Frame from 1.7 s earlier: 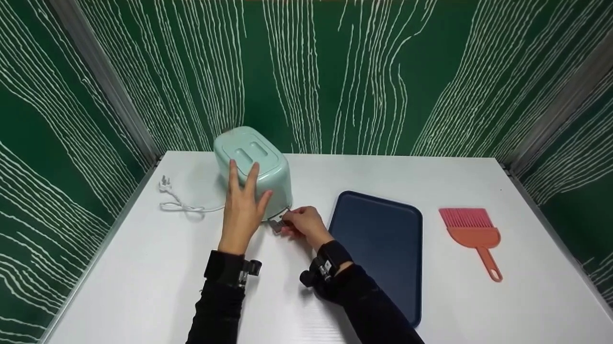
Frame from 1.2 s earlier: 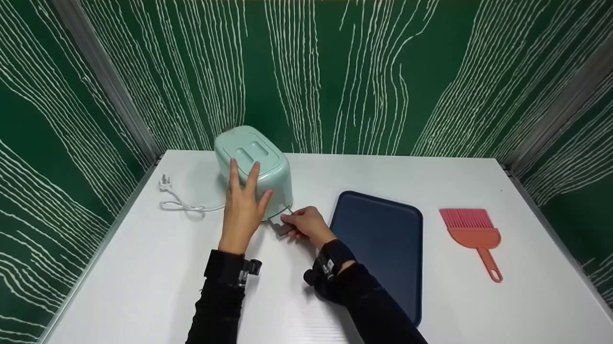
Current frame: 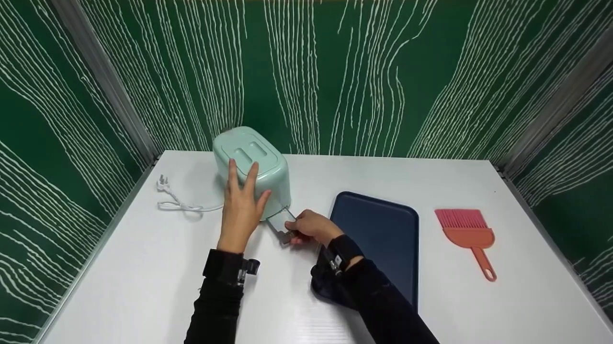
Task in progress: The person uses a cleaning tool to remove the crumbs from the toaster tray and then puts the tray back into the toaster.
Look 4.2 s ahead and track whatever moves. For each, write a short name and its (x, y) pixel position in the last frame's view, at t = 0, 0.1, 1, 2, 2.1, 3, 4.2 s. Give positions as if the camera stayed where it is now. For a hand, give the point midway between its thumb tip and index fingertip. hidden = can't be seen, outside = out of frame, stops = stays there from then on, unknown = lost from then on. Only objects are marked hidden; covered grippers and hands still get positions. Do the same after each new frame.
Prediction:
metal crumb tray with grey handle: (282, 225) (282, 225) (285, 227) (288, 228) (288, 228) (290, 230) (294, 233)
right hand: (299, 228) (299, 229) (305, 232) (309, 234) (308, 234) (312, 237) (317, 243)

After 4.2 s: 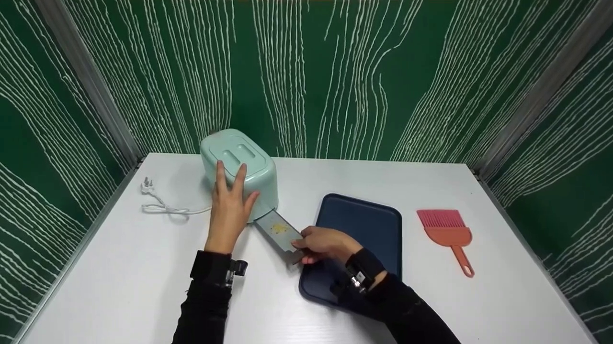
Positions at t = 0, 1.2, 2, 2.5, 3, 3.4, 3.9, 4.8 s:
metal crumb tray with grey handle: (282, 234) (287, 237) (299, 236) (311, 229) (319, 225) (326, 219) (333, 212) (338, 208)
left hand: (264, 178) (264, 178) (264, 178) (264, 178) (263, 177) (277, 176) (312, 190) (352, 222)
right hand: (305, 244) (313, 248) (323, 248) (335, 245) (341, 242) (347, 236) (354, 230) (353, 224)

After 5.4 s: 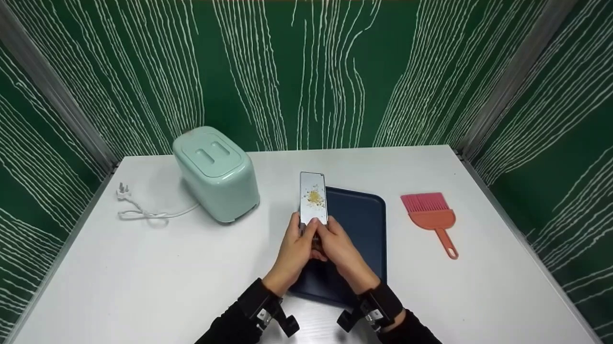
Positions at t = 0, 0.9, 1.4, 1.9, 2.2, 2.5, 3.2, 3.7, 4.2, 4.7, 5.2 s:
metal crumb tray with grey handle: (313, 202) (315, 202) (316, 204) (319, 207) (322, 209) (322, 210) (323, 211) (324, 212) (323, 214) (323, 217) (322, 220)
orange hand brush with pink bristles: (431, 217) (431, 217) (431, 217) (431, 217) (431, 217) (432, 217) (433, 218) (437, 213) (443, 201) (423, 191) (385, 197)
left hand: (329, 216) (326, 214) (324, 215) (323, 216) (325, 220) (325, 220) (325, 218) (326, 219) (326, 223) (325, 225) (326, 228)
right hand: (326, 221) (338, 212) (384, 211) (435, 215) (454, 227) (455, 230) (451, 237) (450, 230) (455, 218) (437, 209) (403, 216)

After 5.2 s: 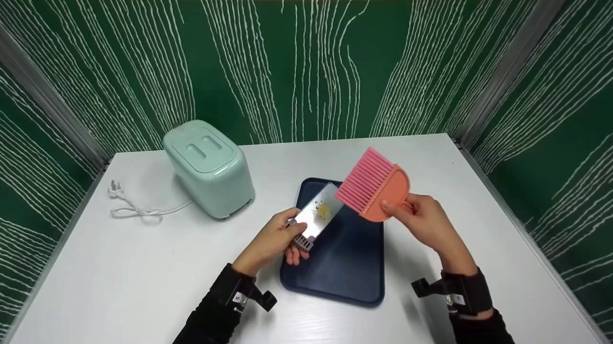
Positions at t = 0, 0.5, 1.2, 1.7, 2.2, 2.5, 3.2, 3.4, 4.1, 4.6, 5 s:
metal crumb tray with grey handle: (318, 214) (312, 221) (305, 241) (306, 242) (306, 234) (307, 226) (310, 221) (311, 221) stops
orange hand brush with pink bristles: (380, 190) (357, 203) (340, 215) (339, 218) (343, 215) (347, 214) (353, 209) (354, 208) (362, 206) (368, 203) (376, 194)
right hand: (400, 209) (380, 221) (365, 231) (365, 234) (370, 232) (373, 230) (381, 226) (383, 225) (389, 223) (395, 220) (402, 214)

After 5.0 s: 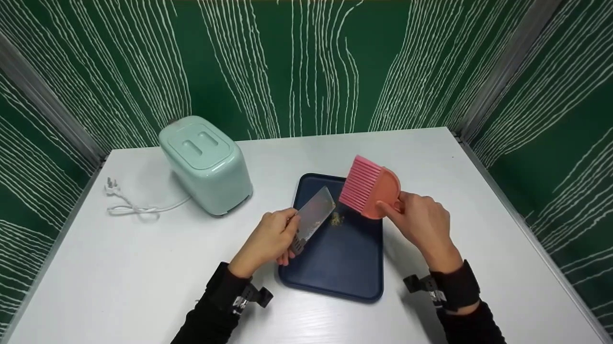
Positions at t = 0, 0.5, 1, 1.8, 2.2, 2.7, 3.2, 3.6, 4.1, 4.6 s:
metal crumb tray with grey handle: (314, 217) (313, 222) (311, 228) (320, 216) (319, 208) (318, 208) (319, 209) (319, 209) (316, 210) (302, 237)
orange hand brush with pink bristles: (375, 190) (354, 193) (348, 201) (367, 190) (368, 191) (370, 187) (369, 188) (367, 192) (370, 193) (344, 213)
right hand: (402, 209) (381, 213) (375, 218) (392, 210) (394, 211) (398, 207) (395, 208) (393, 211) (397, 213) (375, 227)

